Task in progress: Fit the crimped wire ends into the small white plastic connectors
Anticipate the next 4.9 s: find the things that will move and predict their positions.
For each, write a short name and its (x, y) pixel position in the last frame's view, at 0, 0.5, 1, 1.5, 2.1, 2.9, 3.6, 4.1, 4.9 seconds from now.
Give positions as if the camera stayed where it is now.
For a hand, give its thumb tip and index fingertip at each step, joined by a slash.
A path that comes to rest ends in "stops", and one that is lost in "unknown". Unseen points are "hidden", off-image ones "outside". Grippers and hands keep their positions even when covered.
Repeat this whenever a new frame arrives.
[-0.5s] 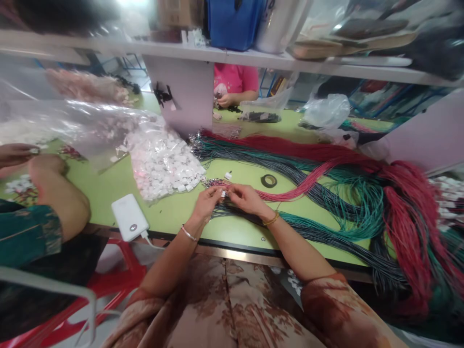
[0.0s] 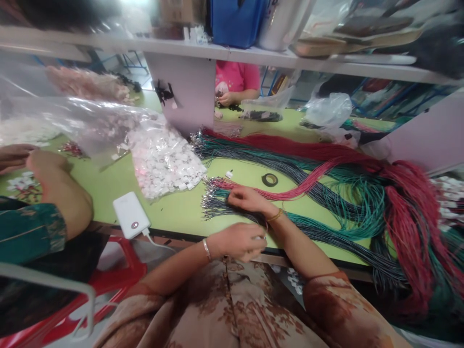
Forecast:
small white plastic connector: (229, 219) (233, 253) stops
small white plastic connector: hidden (208, 171) (202, 172) (216, 187) (217, 187) (219, 192) (219, 200) (219, 195) (220, 191)
left hand: (259, 248)/(260, 247) (213, 183)/(219, 181) (206, 175)/(206, 173) (216, 184)/(216, 184) (217, 186)/(217, 184) (222, 189)/(219, 190) (222, 196)/(220, 198) (221, 193)/(221, 193) (221, 189)/(218, 187)
right hand: (230, 199)/(233, 202) (228, 200)/(228, 202) (232, 191)/(234, 194) (224, 191)/(226, 193) (224, 190)/(229, 195) (225, 189)/(228, 196) (235, 189)/(236, 193) (221, 181)/(223, 183) (224, 189)/(229, 195)

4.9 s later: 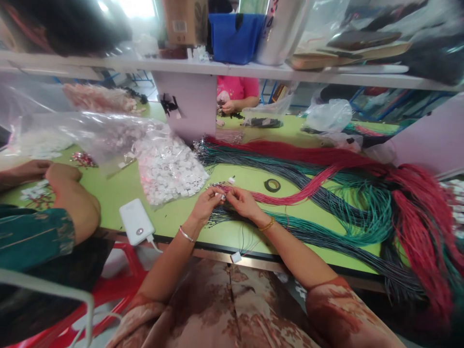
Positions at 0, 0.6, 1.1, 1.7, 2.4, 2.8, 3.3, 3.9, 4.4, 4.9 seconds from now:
small white plastic connector: (223, 197) (221, 197) (220, 196) (222, 197) (220, 199) (220, 197) (220, 197) (225, 200) (239, 259) (229, 249)
left hand: (223, 196)/(221, 194) (223, 196)/(225, 192) (222, 194)/(224, 188) (225, 195)/(226, 190) (224, 196)/(224, 193) (222, 195)/(221, 193) (222, 194)/(221, 194) (228, 197)/(228, 197) (239, 246)/(244, 243) (192, 198)/(196, 196)
right hand: (227, 195)/(232, 202) (226, 197)/(230, 202) (231, 198)/(231, 201) (226, 198)/(229, 204) (233, 183)/(234, 186) (227, 192)/(228, 193) (230, 199)/(232, 200) (229, 200)/(231, 204) (228, 210)/(228, 211) (230, 206)/(230, 209)

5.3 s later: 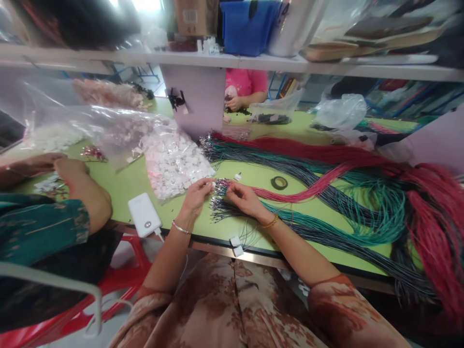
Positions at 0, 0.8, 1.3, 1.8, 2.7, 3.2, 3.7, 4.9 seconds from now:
small white plastic connector: (213, 184) (226, 192) (223, 191) (225, 192) (228, 196) (227, 200) (228, 198) (228, 195)
left hand: (214, 184)/(214, 182) (228, 191)/(224, 191) (224, 188)/(221, 189) (226, 189)/(223, 190) (230, 193)/(225, 195) (229, 197)/(224, 199) (230, 196)/(227, 195) (230, 194)/(228, 193)
right hand: (229, 194)/(230, 198) (232, 195)/(235, 200) (234, 196)/(237, 200) (234, 198)/(236, 202) (231, 199)/(235, 205) (243, 196)/(242, 197) (241, 192)/(240, 194) (236, 199)/(236, 200)

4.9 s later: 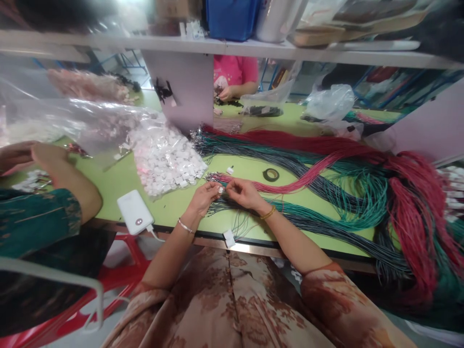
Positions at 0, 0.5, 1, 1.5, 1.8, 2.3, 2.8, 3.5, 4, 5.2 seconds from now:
small white plastic connector: (220, 189) (221, 192) (222, 191) (222, 190) (221, 191) (221, 190) (222, 192) (231, 221) (239, 243) (239, 243)
left hand: (222, 188)/(221, 187) (224, 189)/(223, 188) (225, 188)/(224, 188) (225, 188)/(224, 187) (223, 187)/(220, 187) (223, 186)/(220, 187) (225, 188)/(222, 189) (265, 257)/(265, 255) (196, 182)/(194, 182) (219, 182)/(217, 184)
right hand: (229, 193)/(229, 193) (226, 192)/(227, 194) (228, 183)/(228, 185) (226, 174)/(227, 176) (220, 179)/(224, 181) (229, 187)/(233, 191) (227, 192)/(230, 195) (227, 195)/(228, 197) (224, 195)/(225, 198) (227, 190)/(229, 193)

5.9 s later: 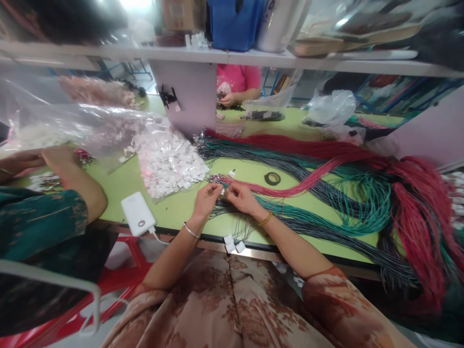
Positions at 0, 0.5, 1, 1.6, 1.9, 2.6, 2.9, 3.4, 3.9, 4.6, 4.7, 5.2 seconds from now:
small white plastic connector: (221, 192) (217, 197) (219, 191) (219, 190) (224, 191) (223, 194) (223, 194) (224, 193) (222, 190) (223, 191) (223, 192) (226, 206)
left hand: (224, 187)/(223, 189) (220, 191)/(217, 196) (220, 187)/(217, 189) (222, 187)/(219, 189) (226, 187)/(223, 190) (226, 189)/(223, 193) (226, 189)/(222, 193) (226, 189)/(222, 192) (222, 187)/(220, 188) (224, 187)/(226, 187) (225, 187)/(227, 188) (271, 273)/(274, 266)
right hand: (225, 194)/(229, 198) (227, 194)/(227, 195) (227, 186)/(228, 189) (229, 191)/(232, 196) (228, 192)/(230, 197) (237, 181)/(237, 184) (247, 176)/(249, 179) (227, 173)/(228, 177) (230, 189)/(234, 194) (228, 193)/(230, 198) (228, 193)/(232, 198) (227, 203)/(228, 203)

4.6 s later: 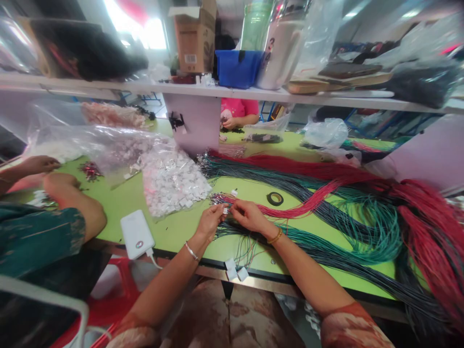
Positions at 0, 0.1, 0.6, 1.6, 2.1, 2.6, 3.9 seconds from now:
small white plastic connector: (225, 211) (226, 211) (229, 227) (237, 265) stops
left hand: (227, 207)/(229, 207) (228, 207)/(229, 207) (280, 308)/(282, 300) (201, 200)/(198, 195) (210, 186)/(211, 186) (216, 198)/(220, 194) (223, 201)/(222, 205)
right hand: (231, 213)/(233, 218) (231, 213)/(235, 218) (230, 223)/(230, 223) (229, 219)/(229, 219) (230, 211)/(232, 214) (226, 206)/(228, 208) (235, 204)/(237, 207)

